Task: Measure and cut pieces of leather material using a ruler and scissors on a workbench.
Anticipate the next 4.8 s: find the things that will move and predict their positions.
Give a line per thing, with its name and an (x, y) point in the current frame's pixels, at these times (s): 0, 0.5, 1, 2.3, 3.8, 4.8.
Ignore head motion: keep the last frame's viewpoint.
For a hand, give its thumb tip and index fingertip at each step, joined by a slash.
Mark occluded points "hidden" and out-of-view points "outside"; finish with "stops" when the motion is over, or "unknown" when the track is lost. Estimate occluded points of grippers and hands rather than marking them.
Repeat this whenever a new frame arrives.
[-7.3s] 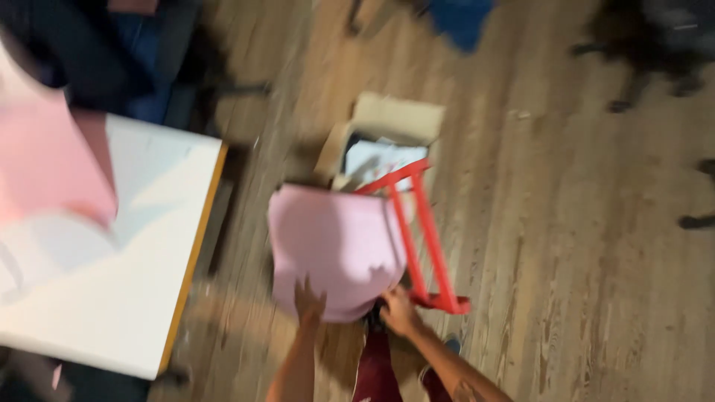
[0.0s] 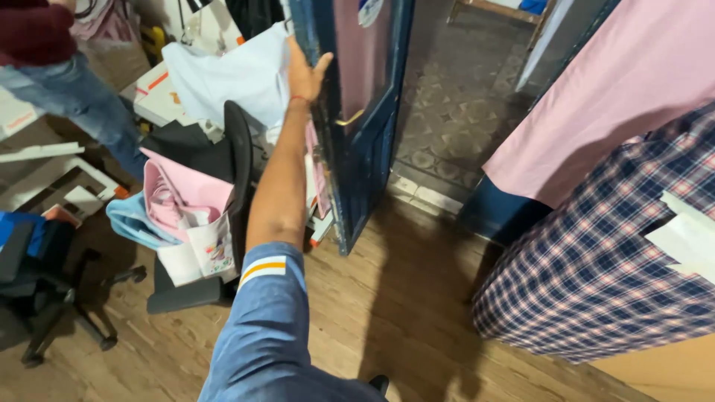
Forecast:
dark blue door: (360, 112) (374, 119) (658, 132) hidden hidden hidden
left hand: (330, 56)/(301, 32) (384, 65)/(353, 41) outside unknown

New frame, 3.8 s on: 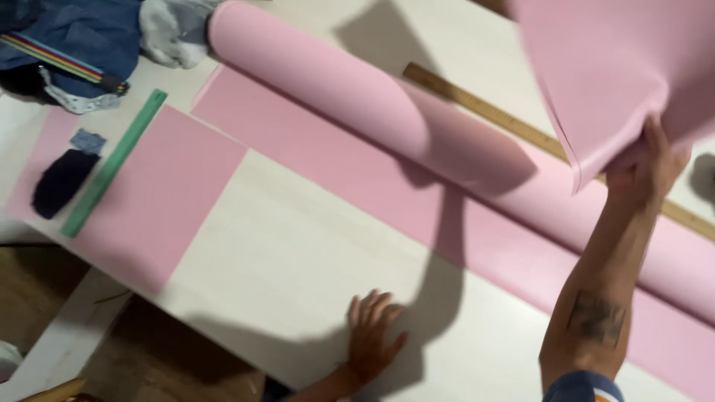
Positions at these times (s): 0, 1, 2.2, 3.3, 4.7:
pair of pink leather rectangles: (620, 73) (398, 313) (344, 290) (328, 269) (296, 257)
pink leather rectangle: (162, 195) (237, 207) (295, 262) (418, 275) (457, 400)
pink leather rectangle: hidden hidden hidden (430, 362) (472, 391)
left hand: (409, 332)/(399, 307) (182, 281)/(208, 271) outside/(350, 400) (266, 328)/(287, 318) (245, 350)/(258, 304)
right hand: (657, 115)/(660, 115) (399, 392)/(426, 398) (373, 373)/(368, 369) outside outside

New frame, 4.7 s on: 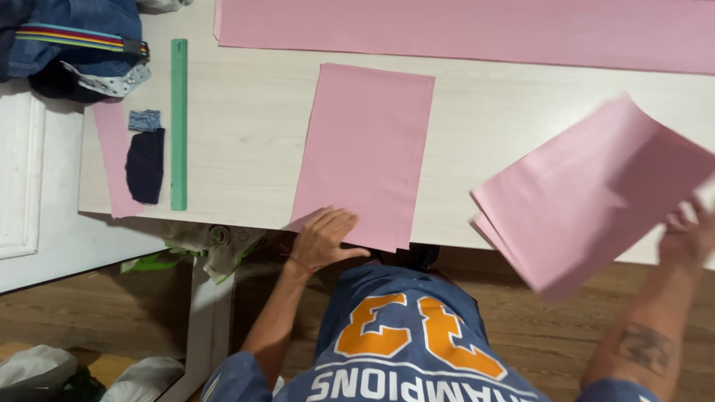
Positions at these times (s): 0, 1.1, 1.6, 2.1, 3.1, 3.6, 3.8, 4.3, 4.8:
pair of pink leather rectangles: (364, 154) (316, 138) hidden hidden hidden (316, 138) (288, 146) (368, 127) (346, 122)
pink leather rectangle: (581, 207) (549, 184) (518, 176) (509, 183) (517, 157) (519, 162) (517, 165) (460, 153) (510, 152)
pink leather rectangle: (592, 192) (553, 183) (521, 178) (511, 186) (521, 171) (531, 169) (529, 174) (470, 161) (520, 160)
left hand: (370, 254)/(356, 217) (510, 260)/(509, 242) (507, 106)/(503, 53) (488, 118)/(486, 81) (483, 129)/(479, 118) (401, 110)/(386, 63) (316, 139)/(288, 108) (402, 131)/(377, 100) (376, 116)/(352, 86)
right hand: (705, 205)/(697, 194) (573, 220)/(599, 203) (549, 223)/(577, 204) (544, 230)/(566, 212) (562, 204)/(586, 192) (493, 181)/(535, 151) (476, 186)/(514, 150) (423, 177)/(455, 139) (486, 166)/(528, 137)

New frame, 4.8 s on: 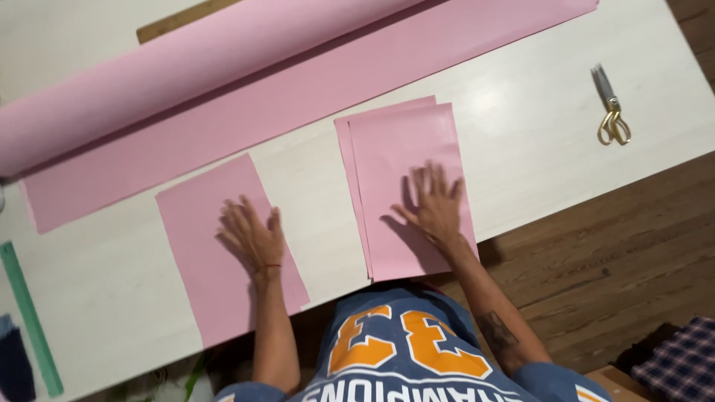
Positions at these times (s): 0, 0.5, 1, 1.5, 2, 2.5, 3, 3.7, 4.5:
pair of pink leather rectangles: (230, 249) (205, 250) stops
pink leather rectangle: (400, 188) (402, 186) (412, 182) (428, 183) (415, 194) (359, 206) (341, 201) (339, 198) (356, 172)
pink leather rectangle: (411, 191) (410, 190) (415, 183) (433, 182) (425, 184) (452, 167) (448, 170) (454, 165) (424, 149)
left hand: (276, 209)/(241, 196) (386, 205)/(362, 171) (385, 198)/(362, 173) (398, 196)/(375, 172) (376, 195)/(359, 180) (319, 210)/(314, 198) (339, 209)/(315, 192) (339, 210)/(315, 193) (364, 206)/(357, 184)
right hand: (387, 208)/(407, 170) (435, 191)/(457, 160) (456, 187)/(472, 165) (466, 183)/(480, 159) (456, 182)/(463, 156) (485, 156)/(498, 153) (450, 193)/(468, 160) (438, 237)/(442, 182) (432, 216)/(397, 204)

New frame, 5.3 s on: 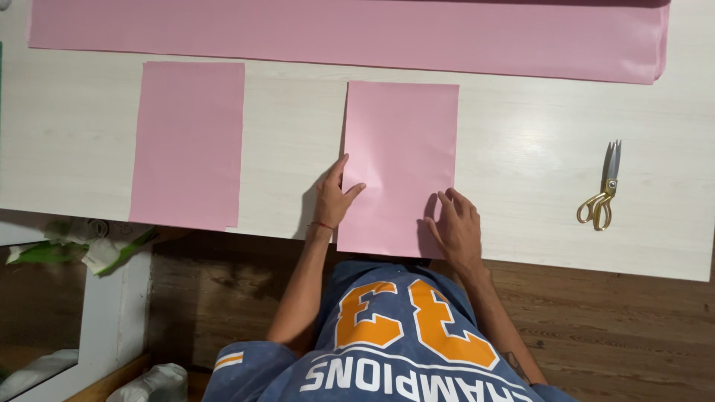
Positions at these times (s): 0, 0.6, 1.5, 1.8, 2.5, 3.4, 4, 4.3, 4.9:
pink leather rectangle: (397, 170) (332, 215) (280, 150) stops
pink leather rectangle: (399, 169) (397, 167) (391, 170) (391, 170) (391, 170) (391, 170) (327, 164) (337, 163) (277, 159)
green plastic ruler: outside outside outside outside outside (398, 183) (416, 193) (413, 200) (426, 198)
white pen with red tip: hidden hidden hidden hidden hidden (397, 184) (442, 179) stops
left hand: (363, 186)/(347, 153) (367, 192)/(354, 171) (23, 233)/outside (36, 223)/(27, 227) (20, 246)/(17, 247) (347, 180)/(350, 170) (305, 161)/(273, 124) (302, 157)/(281, 129) (227, 120)/(228, 112)
right hand: (425, 219)/(439, 194) (428, 226)/(438, 199) (440, 148)/(452, 130) (408, 14)/outside (386, 6)/(390, 4) (397, 207)/(406, 195) (419, 203)/(434, 193) (419, 204)/(440, 201) (420, 203)/(436, 188)

